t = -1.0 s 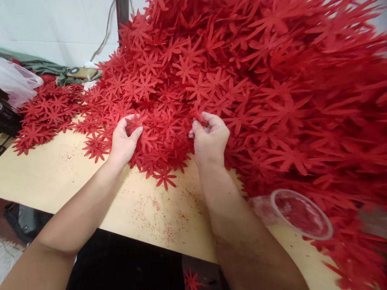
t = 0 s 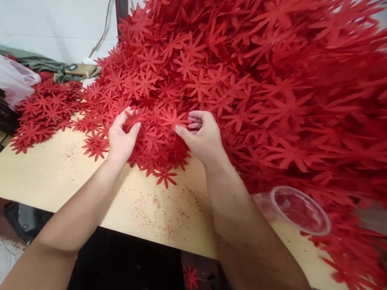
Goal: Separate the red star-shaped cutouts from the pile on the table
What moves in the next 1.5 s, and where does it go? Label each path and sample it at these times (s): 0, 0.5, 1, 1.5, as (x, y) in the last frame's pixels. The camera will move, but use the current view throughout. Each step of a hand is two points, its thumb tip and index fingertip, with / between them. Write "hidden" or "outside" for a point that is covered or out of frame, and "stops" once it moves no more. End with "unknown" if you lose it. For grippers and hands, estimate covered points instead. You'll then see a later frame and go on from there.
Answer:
red star-shaped cutout: (174, 120) (167, 131) hidden hidden
left hand: (140, 123)/(136, 112) (133, 125)/(136, 114) (88, 114)/(91, 107) (80, 113)/(79, 110)
right hand: (175, 126)/(185, 117) (182, 137)/(184, 138) (177, 128)/(184, 125) (177, 131)/(177, 131)

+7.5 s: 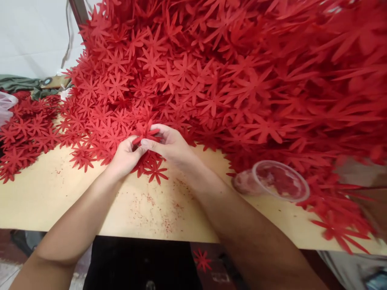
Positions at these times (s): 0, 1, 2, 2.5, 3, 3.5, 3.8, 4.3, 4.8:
stack of red star-shaped cutouts: (145, 135) (168, 126) (167, 126) (164, 127) (155, 131) (149, 132) (144, 137) (163, 130) (156, 133)
left hand: (156, 144)/(149, 143) (144, 135)/(137, 141) (147, 138)/(141, 135) (136, 133)/(132, 124) (149, 141)/(147, 128) (148, 140)/(148, 134) (152, 142)/(151, 135) (137, 131)/(133, 125) (144, 133)/(137, 143)
right hand: (139, 142)/(144, 137) (162, 127)/(168, 125) (166, 121)/(176, 127) (161, 127)/(168, 129) (154, 130)/(158, 136) (145, 137)/(155, 150) (141, 144)/(145, 146) (155, 128)/(164, 129) (150, 132)/(153, 131)

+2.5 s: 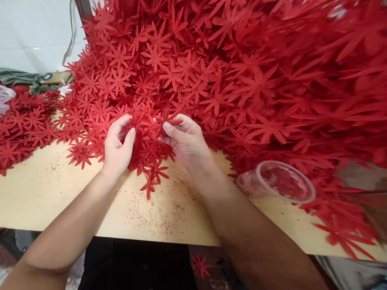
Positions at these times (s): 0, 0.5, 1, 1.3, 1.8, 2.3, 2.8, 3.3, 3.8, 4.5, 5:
stack of red star-shaped cutouts: (166, 122) (156, 127) (150, 127) (144, 133) (165, 126) (158, 128) (165, 125) (151, 130) (163, 126) (149, 129) (176, 119)
left hand: (136, 128)/(132, 119) (149, 137)/(148, 124) (150, 134)/(150, 129) (153, 137)/(152, 131) (138, 126)/(133, 120) (145, 128)/(137, 139) (152, 134)/(145, 142) (146, 127)/(136, 142) (152, 132)/(140, 141) (152, 131)/(141, 148) (147, 137)/(143, 143)
right hand: (163, 122)/(170, 125) (156, 125)/(159, 132) (146, 132)/(156, 147) (141, 140)/(145, 142) (157, 124)/(166, 126) (151, 125)/(154, 126) (162, 120)/(167, 126) (151, 130)/(152, 124) (162, 122)/(167, 124) (149, 135)/(154, 133) (172, 119)/(177, 119)

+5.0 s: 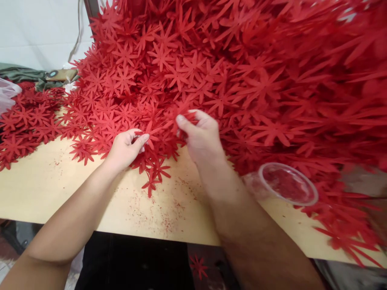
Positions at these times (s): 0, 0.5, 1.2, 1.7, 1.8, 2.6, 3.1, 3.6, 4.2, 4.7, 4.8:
stack of red star-shaped cutouts: (180, 118) (156, 123) (134, 137) (125, 133) (123, 133) (148, 127) (149, 137) (181, 115) (151, 129) (141, 123) (142, 124)
left hand: (151, 135)/(146, 141) (143, 129)/(140, 117) (134, 118)/(129, 137) (126, 116)/(116, 135) (124, 114)/(111, 134) (145, 125)/(136, 141) (144, 129)/(139, 135) (134, 123)/(127, 110) (150, 132)/(149, 130) (138, 119)/(127, 134) (141, 121)/(128, 134)
right hand: (176, 118)/(181, 118) (157, 127)/(161, 128) (150, 132)/(153, 129) (162, 119)/(167, 138) (156, 123)/(160, 132) (156, 128)/(159, 129) (144, 139)/(145, 130) (176, 115)/(178, 110) (149, 130)/(156, 140) (161, 121)/(164, 127) (159, 122)/(162, 124)

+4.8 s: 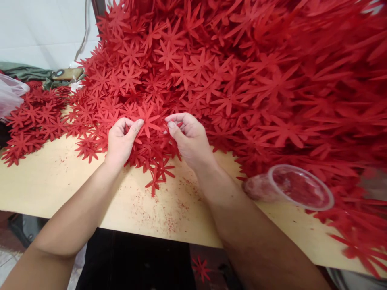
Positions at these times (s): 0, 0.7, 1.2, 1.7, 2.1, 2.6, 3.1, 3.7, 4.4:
stack of red star-shaped cutouts: (147, 122) (172, 122) (153, 134) (161, 128) (176, 123) (166, 123) (160, 124) (155, 128) (153, 133)
left hand: (145, 119)/(133, 132) (146, 124)/(138, 108) (148, 121)/(137, 134) (146, 128)/(140, 124) (147, 125)/(135, 133) (143, 125)/(139, 125) (161, 135)/(158, 118) (156, 133)/(153, 131) (151, 129)/(149, 134)
right hand: (164, 121)/(167, 123) (170, 118)/(172, 124) (151, 136)/(156, 132) (158, 127)/(170, 131) (172, 115)/(177, 125) (162, 122)/(171, 129) (153, 134)/(160, 126) (153, 134)/(155, 129) (144, 139)/(149, 131)

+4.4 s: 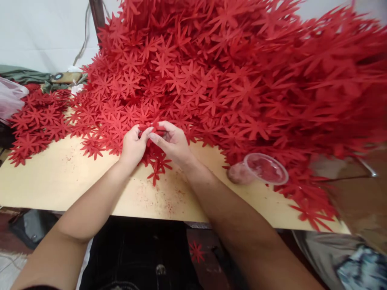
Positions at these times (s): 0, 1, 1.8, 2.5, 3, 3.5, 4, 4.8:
stack of red star-shaped cutouts: (154, 131) (178, 135) (166, 136) (149, 129) (160, 119) hidden hidden hidden
left hand: (152, 127)/(150, 133) (167, 137)/(160, 145) (150, 137)/(137, 143) (149, 133)/(135, 143) (137, 133)/(137, 117) (150, 144)/(155, 134) (145, 132)/(138, 134) (138, 126)/(138, 124)
right hand: (148, 136)/(151, 130) (191, 128)/(194, 132) (179, 127)/(183, 143) (145, 132)/(158, 140) (167, 128)/(169, 129) (170, 131)/(168, 123) (179, 134)/(174, 133) (164, 130)/(162, 127)

